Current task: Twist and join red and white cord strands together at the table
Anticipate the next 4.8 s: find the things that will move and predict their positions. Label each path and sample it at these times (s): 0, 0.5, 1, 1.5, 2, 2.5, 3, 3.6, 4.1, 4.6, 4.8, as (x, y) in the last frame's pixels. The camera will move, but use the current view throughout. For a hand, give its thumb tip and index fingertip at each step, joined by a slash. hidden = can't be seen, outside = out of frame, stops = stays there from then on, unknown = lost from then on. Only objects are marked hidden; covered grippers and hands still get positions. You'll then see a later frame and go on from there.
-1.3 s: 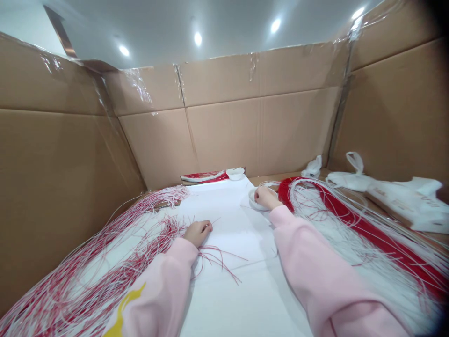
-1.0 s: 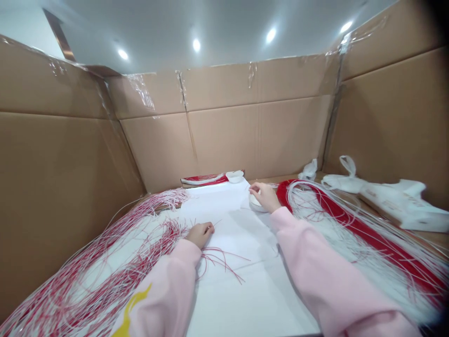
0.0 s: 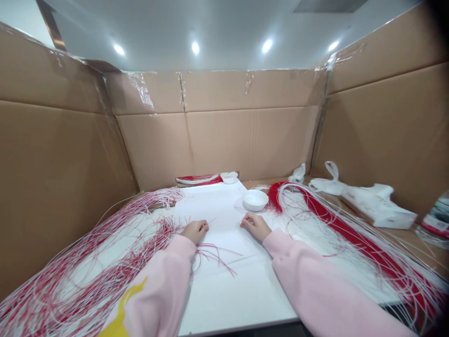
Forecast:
right hand: (243, 220)/(244, 224) (244, 219)/(243, 223) (245, 218)/(245, 222) (245, 218)/(245, 222) (241, 211)/(240, 215) (237, 218)/(237, 222) (237, 218)/(237, 221) (237, 219)/(237, 222) stops

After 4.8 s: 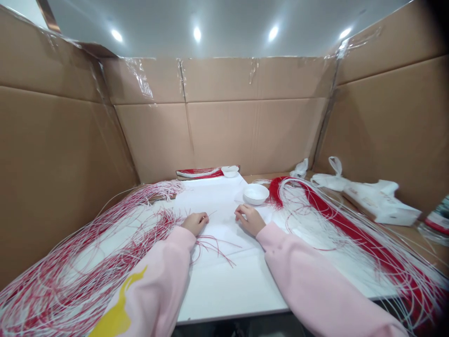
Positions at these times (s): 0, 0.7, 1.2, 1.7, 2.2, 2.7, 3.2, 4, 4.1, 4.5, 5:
thin red cord strand: (210, 215) (210, 215) (209, 215) (209, 215) (210, 215) (219, 214) (225, 227) (230, 233) (230, 233) (234, 229) (234, 231)
left hand: (206, 219)/(207, 223) (206, 218)/(207, 223) (206, 219)/(207, 223) (206, 219)/(207, 223) (208, 218)/(208, 223) (224, 215)/(219, 228) (212, 217)/(208, 224) (222, 217)/(223, 220) (219, 219)/(220, 221) (229, 218)/(226, 219) (230, 218)/(227, 219)
right hand: (237, 214)/(237, 218) (234, 216)/(232, 218) (233, 217)/(230, 218) (234, 213)/(236, 218) (251, 192)/(251, 186) (223, 213)/(216, 216) (239, 210)/(245, 220) (235, 215)/(244, 222) (237, 214)/(245, 220) (233, 216)/(235, 224) (232, 219)/(238, 227)

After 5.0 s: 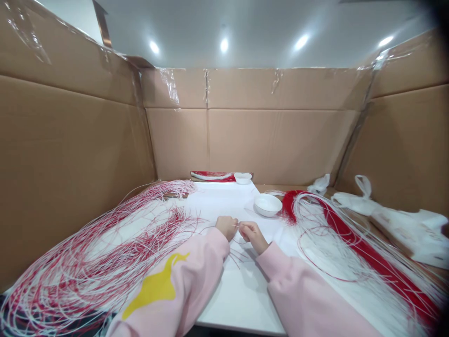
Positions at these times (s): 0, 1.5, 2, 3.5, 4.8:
thin red cord strand: (241, 240) (241, 189) (238, 188) (238, 190) (245, 185)
tiny bead: hidden (222, 178) (225, 180) (229, 185) (235, 179)
left hand: (238, 225)/(234, 226) (222, 177)/(224, 181) (225, 180)/(228, 184) (230, 186)/(232, 191) (231, 179)/(231, 188)
right hand: (240, 227)/(245, 236) (245, 192)/(226, 200) (246, 194)/(221, 194) (248, 194)/(236, 202) (238, 186)/(233, 194)

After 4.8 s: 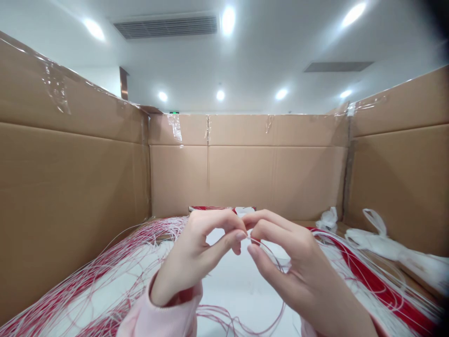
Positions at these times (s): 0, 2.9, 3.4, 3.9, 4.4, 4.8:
thin red cord strand: (263, 245) (269, 238) (269, 248) (263, 248) stops
right hand: (255, 246)/(250, 258) (262, 237)/(261, 248) (271, 249)/(268, 258) (265, 253)/(263, 259) (267, 252)/(263, 258) (265, 250)/(265, 256)

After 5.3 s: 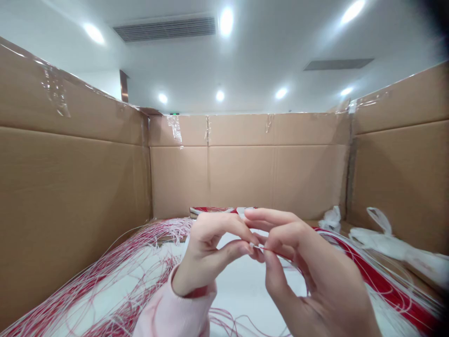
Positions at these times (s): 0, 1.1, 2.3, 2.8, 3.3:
thin red cord strand: (264, 250) (272, 251) (281, 261) (280, 252) (279, 250)
tiny bead: (251, 245) (256, 246) (261, 252) (256, 243) (258, 240)
right hand: (269, 252)/(268, 263) (273, 251)/(264, 260) (274, 255)/(265, 268) (271, 248)/(267, 256) (273, 242)/(269, 254)

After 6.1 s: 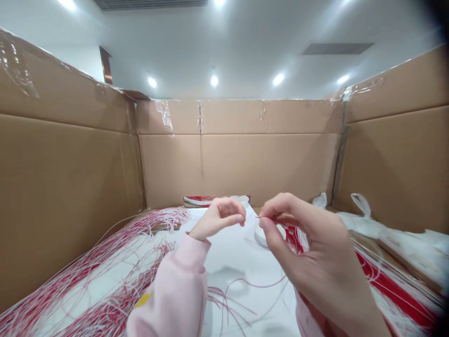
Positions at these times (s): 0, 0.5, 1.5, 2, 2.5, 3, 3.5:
thin red cord strand: (262, 218) (266, 233) (264, 230) (264, 229) (264, 229) (265, 229) (262, 226)
tiny bead: hidden (233, 225) (238, 224) (241, 223) (244, 222) (245, 222) (245, 216)
left hand: (245, 219)/(240, 218) (233, 224)/(233, 224) (238, 225)/(241, 223) (241, 223)/(244, 222) (244, 224)/(245, 222) (243, 223)/(247, 218) (243, 217)/(245, 216)
right hand: (267, 222)/(263, 230) (257, 229)/(251, 238) (255, 226)/(250, 235) (257, 226)/(252, 235) (258, 226)/(250, 234) (257, 224)/(250, 233) (255, 222)/(251, 230)

